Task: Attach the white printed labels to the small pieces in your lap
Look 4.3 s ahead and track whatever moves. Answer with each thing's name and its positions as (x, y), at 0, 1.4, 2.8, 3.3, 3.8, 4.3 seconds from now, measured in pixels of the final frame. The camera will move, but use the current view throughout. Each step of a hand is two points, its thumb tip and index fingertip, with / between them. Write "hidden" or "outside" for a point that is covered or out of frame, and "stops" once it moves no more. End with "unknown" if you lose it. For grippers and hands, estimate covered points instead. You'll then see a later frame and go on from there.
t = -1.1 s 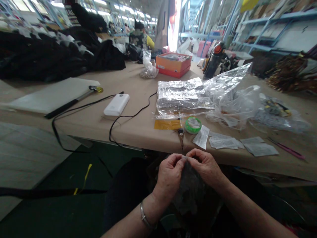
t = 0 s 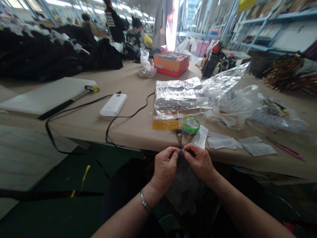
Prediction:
white printed label stack: hidden (202, 169) (210, 179) (207, 178) (203, 180) (205, 182)
left hand: (179, 151)/(182, 154) (205, 160)/(205, 161) (212, 169)/(214, 168) (211, 168)/(211, 169) (207, 169)/(206, 170) (208, 170)/(209, 173)
right hand: (184, 152)/(183, 155) (214, 178)/(208, 174) (220, 180)/(214, 180) (213, 188)/(207, 188) (256, 162)/(256, 150) (269, 168)/(265, 162)

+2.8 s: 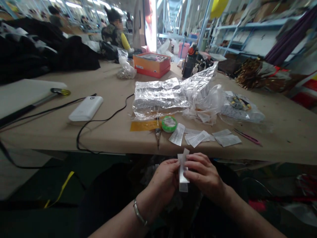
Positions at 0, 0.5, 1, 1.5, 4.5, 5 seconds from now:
white printed label stack: (183, 174) (181, 173) (179, 176) (181, 178) hidden (165, 186)
right hand: (191, 173)/(186, 174) (186, 182)/(181, 183) (225, 153)/(225, 142) (231, 157)/(227, 152) unknown

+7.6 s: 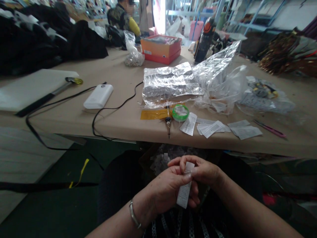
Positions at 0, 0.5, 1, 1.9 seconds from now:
white printed label stack: (185, 186) (181, 178) (178, 177) (168, 144)
left hand: (194, 175)/(197, 180) (192, 169)/(192, 173) (187, 164)/(188, 170) (168, 144)/(170, 145)
right hand: (191, 177)/(186, 172) (186, 169)/(181, 155) (184, 162)/(181, 151) (170, 143)/(172, 147)

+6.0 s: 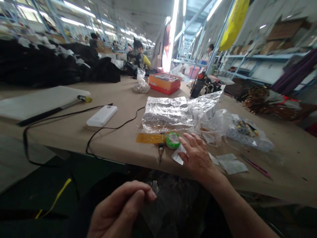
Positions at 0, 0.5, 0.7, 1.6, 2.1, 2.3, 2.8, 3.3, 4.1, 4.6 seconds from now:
white printed label stack: hidden hidden hidden (181, 184) (182, 189) (184, 190) (186, 191) (182, 196) (178, 195) (177, 196)
left hand: (144, 190)/(149, 191) (162, 196)/(163, 202) (166, 195)/(166, 202) (184, 177)/(186, 178) (186, 181)/(186, 181) (187, 179)/(189, 181) (194, 184)/(193, 183) (187, 185)/(187, 186) (186, 188)/(185, 184) (182, 185)/(183, 185)
right hand: (180, 151)/(179, 139) (186, 155)/(189, 158) (186, 169)/(183, 161) (195, 190)/(190, 182) (207, 170)/(202, 166) (209, 171)/(205, 169) (191, 201)/(185, 201) (234, 180)/(232, 168) (183, 203)/(176, 200) (181, 206)/(175, 203)

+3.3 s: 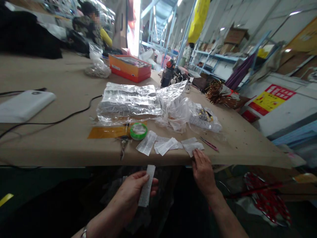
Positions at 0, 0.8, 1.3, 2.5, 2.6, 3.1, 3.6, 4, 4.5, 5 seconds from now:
white printed label stack: (147, 186) (141, 187) (140, 188) (140, 202) (139, 201) (136, 200) (133, 202) (131, 203) stops
left hand: (152, 175)/(153, 175) (149, 178)/(149, 175) (145, 176)/(146, 176) (148, 186)/(151, 191) (147, 185)/(149, 190) (145, 183)/(148, 188) (143, 184)/(144, 189) (140, 185)/(142, 189) (138, 185)/(141, 191) (139, 186)/(143, 189)
right hand: (194, 160)/(193, 150) (145, 193)/(138, 193) (144, 197)/(137, 196) (144, 189)/(139, 177) (143, 188)/(141, 172) (143, 185)/(140, 174) (142, 185)/(141, 169) (139, 185)/(138, 172) (135, 184)/(134, 185) (137, 182)/(137, 175)

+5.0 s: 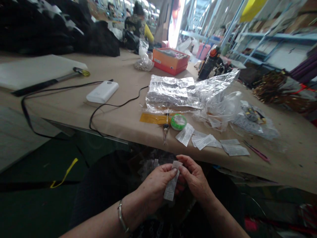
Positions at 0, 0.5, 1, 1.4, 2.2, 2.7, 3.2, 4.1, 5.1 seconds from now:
white printed label stack: (172, 182) (179, 193) (176, 186) (175, 187) (166, 179) (164, 173) (167, 178) (164, 152) (164, 146)
left hand: (180, 169)/(182, 173) (189, 179)/(191, 186) (185, 174)/(186, 181) (187, 176)/(187, 181) (173, 164)/(175, 166) (169, 160)/(172, 159) (174, 164)/(177, 165) (163, 151)/(165, 153) (162, 145)/(165, 148)
right hand: (179, 166)/(177, 159) (188, 182)/(179, 176) (183, 173)/(179, 160) (182, 175)/(177, 165) (173, 164)/(173, 154) (163, 193)/(176, 160) (176, 177)/(178, 159) (167, 150)/(167, 154) (167, 145)/(166, 148)

